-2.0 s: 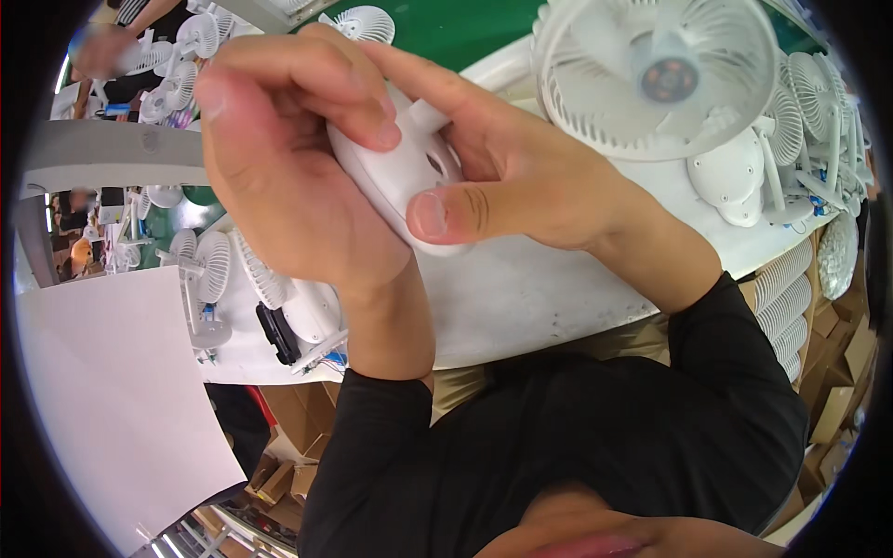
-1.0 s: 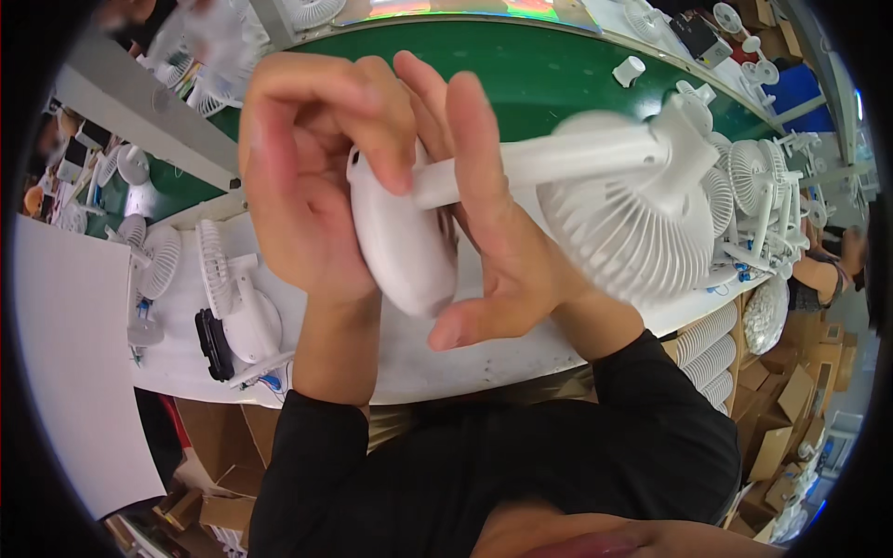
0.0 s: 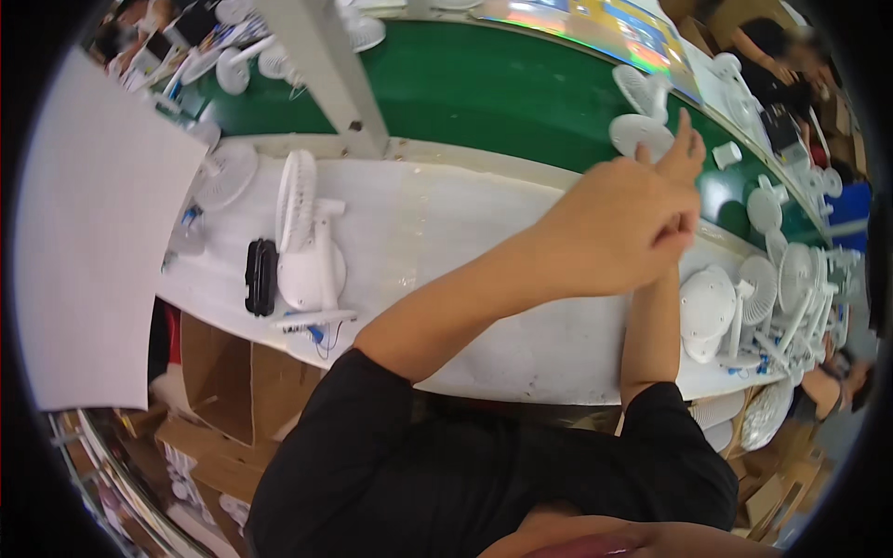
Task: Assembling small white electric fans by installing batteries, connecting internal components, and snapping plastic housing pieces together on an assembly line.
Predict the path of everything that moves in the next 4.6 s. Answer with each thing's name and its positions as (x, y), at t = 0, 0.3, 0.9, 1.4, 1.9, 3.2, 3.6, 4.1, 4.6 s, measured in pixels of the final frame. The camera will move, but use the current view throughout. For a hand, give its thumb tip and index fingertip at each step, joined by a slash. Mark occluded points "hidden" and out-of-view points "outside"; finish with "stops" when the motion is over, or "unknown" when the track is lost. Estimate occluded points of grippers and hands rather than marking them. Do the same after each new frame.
white desk fan: (642, 119) (663, 126) stops
white desk fan: hidden hidden (323, 50) (410, 31) (592, 106) (636, 153) (604, 116) (578, 95) (610, 112)
left hand: (678, 242)/(677, 237) (707, 351)/(705, 339) (716, 350)/(714, 340) (710, 299)/(700, 286) (548, 119)/(544, 82) (585, 125)/(596, 112) (541, 90)/(557, 86) (516, 83)/(529, 75) (548, 103)/(561, 93)
right hand: (649, 153)/(671, 124) (463, 245)/(425, 207) (429, 86)/(423, 78) (412, 48)/(414, 41) (583, 136)/(574, 108) (616, 133)/(612, 120) (653, 127)/(654, 114) (616, 143)/(607, 125) (624, 108)/(623, 97)

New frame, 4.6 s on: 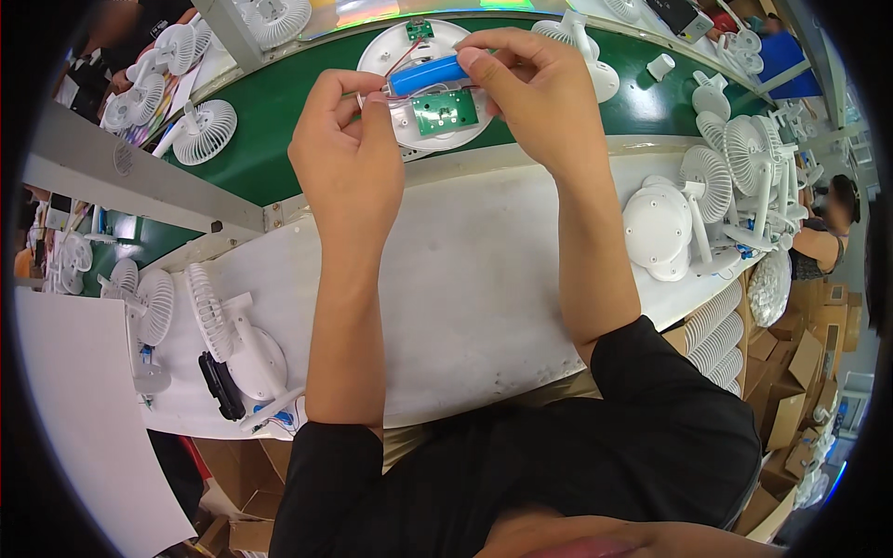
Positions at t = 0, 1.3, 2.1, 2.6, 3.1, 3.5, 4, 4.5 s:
white desk fan: (426, 86) (423, 92) (445, 111) (475, 110) (485, 108) (538, 126) (554, 50) (578, 50)
round white base cover: (656, 223) (656, 223) (631, 214) (606, 191) (555, 147) (548, 127) (566, 112) (556, 140)
left hand: (377, 106)/(386, 87) (355, 91)/(354, 74) (379, 123)/(376, 68) (408, 116)/(406, 62) (453, 133)/(453, 77) (475, 129)/(470, 78) (482, 132)/(450, 57) (487, 180)/(445, 77)
right hand: (467, 63)/(465, 50) (648, 154)/(652, 154) (611, 231)/(644, 210) (611, 204)/(637, 170) (590, 127)/(585, 94) (573, 106)/(569, 79) (565, 133)/(587, 28) (548, 186)/(575, 72)

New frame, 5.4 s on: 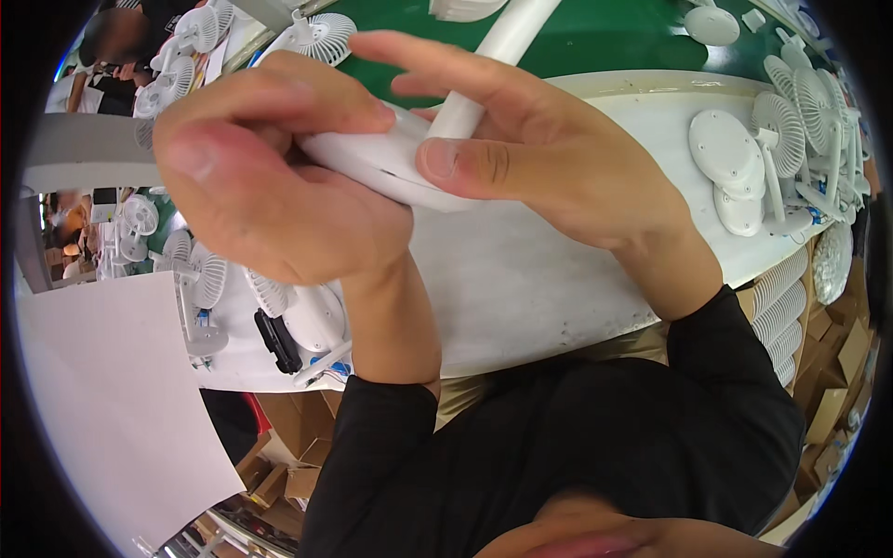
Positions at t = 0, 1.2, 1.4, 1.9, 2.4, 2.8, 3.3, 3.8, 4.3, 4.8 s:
white desk fan: (453, 112) (582, 84) (576, 74) (693, 108) (698, 222) (556, 79) (603, 15) outside stops
round white base cover: (384, 179) (424, 245) (414, 237) (516, 275) (374, 508) (293, 383) (572, 19) (608, 4) stops
left hand: (163, 174)/(287, 82) (148, 188)/(311, 86) (155, 201)/(334, 95) (162, 171)/(402, 62) (152, 195)/(405, 81) (227, 174)/(381, 90) (633, 190)/(655, 165) (617, 248)/(641, 201) (612, 241)/(633, 196) (582, 240)/(599, 193)

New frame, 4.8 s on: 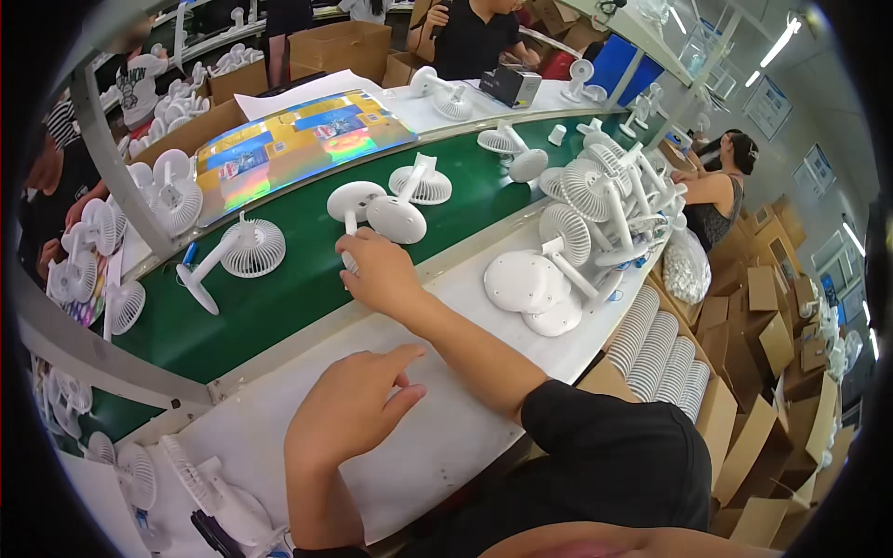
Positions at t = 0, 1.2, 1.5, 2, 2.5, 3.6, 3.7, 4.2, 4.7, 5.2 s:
white desk fan: (356, 227) (321, 266) (330, 282) (345, 334) (356, 326) (366, 338) (384, 364) (403, 382) (420, 374) (398, 312)
round white base cover: (356, 198) (293, 244) (316, 270) (276, 194) (301, 182) (318, 358) (332, 388) (354, 420) (355, 407) (371, 421)
left hand: (416, 394)/(419, 358) (307, 300)/(267, 256) (314, 331)/(266, 287) (290, 280)/(322, 245) (310, 267)/(347, 238) (306, 492)/(298, 485) (314, 479)/(297, 465) (327, 412)/(326, 382) (282, 434)/(280, 411) (333, 397)/(319, 386)
right hand: (348, 276)/(347, 251) (397, 298)/(377, 292) (410, 273)/(391, 257) (433, 263)/(395, 219) (366, 257)/(337, 248) (348, 345)/(346, 332) (356, 359)/(354, 348) (372, 388)/(367, 379) (369, 379)/(367, 367) (410, 315)/(408, 300)

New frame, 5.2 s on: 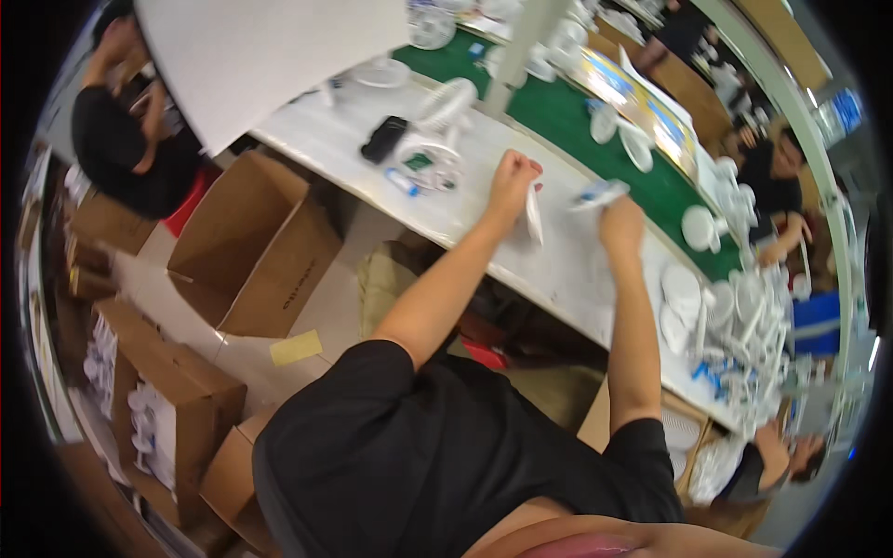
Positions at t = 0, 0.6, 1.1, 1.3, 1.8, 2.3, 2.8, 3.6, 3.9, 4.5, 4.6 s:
white desk fan: (603, 202) (608, 208) (375, 207) (292, 197) (233, 182) (255, 162) hidden hidden hidden hidden hidden
round white base cover: (534, 213) (552, 218) (574, 223) stops
white fan with open base: (621, 135) (621, 135) (621, 135) (621, 135) (621, 135) (621, 135) (621, 135) (621, 135) (621, 135) (621, 135) (673, 112)
left hand: (539, 178)/(540, 166) (542, 203)/(549, 185) (342, 268)/(318, 230) (256, 247)/(260, 228) (213, 217)/(215, 208) (238, 195)/(240, 188) (278, 96)/(284, 99) (396, 223)/(399, 218) (541, 229)/(551, 227) (557, 23)/(566, 24) outside/(568, 2)
right hand: (608, 209)/(612, 205) (649, 169)/(633, 161) (427, 152)/(421, 146) (344, 251)/(321, 236) (515, 283)/(501, 276) (625, 229)/(615, 215) (624, 236)/(617, 223) (577, 257)/(572, 247) (602, 192)/(593, 181) (635, 157)/(648, 157) (626, 158)/(638, 156)

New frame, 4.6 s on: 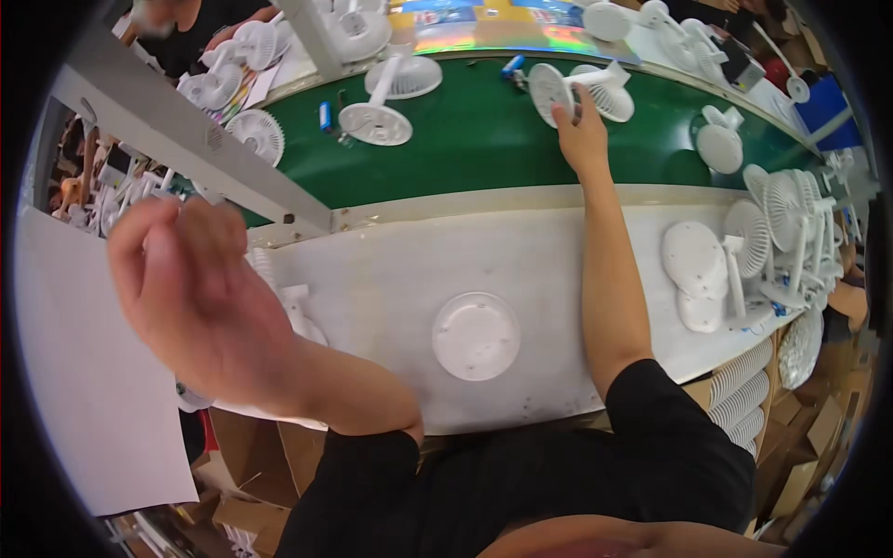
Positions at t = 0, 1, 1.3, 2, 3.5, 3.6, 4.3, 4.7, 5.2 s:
white fan with open base: (579, 91) (364, 105) hidden hidden (527, 111) (536, 103) (644, 140) (555, 299) (548, 290)
white fan with open base: (388, 98) hidden hidden hidden (389, 183) (379, 188) (368, 158) (446, 128) (440, 159)
left hand: (171, 220)/(186, 181) (438, 86)/(440, 96) (434, 82)/(426, 94) (676, 95)/(671, 114) (366, 166)/(370, 160) (365, 156)/(369, 142) (385, 122)/(387, 124) (432, 110)/(436, 114) (438, 124)/(429, 112)
right hand: (562, 108)/(576, 89) (335, 126)/(336, 109) (297, 151)/(295, 140) (438, 157)/(413, 157) (501, 104)/(503, 96) (489, 103)/(499, 85) (686, 141)/(675, 123) (589, 362)/(574, 341) (473, 129)/(471, 103)

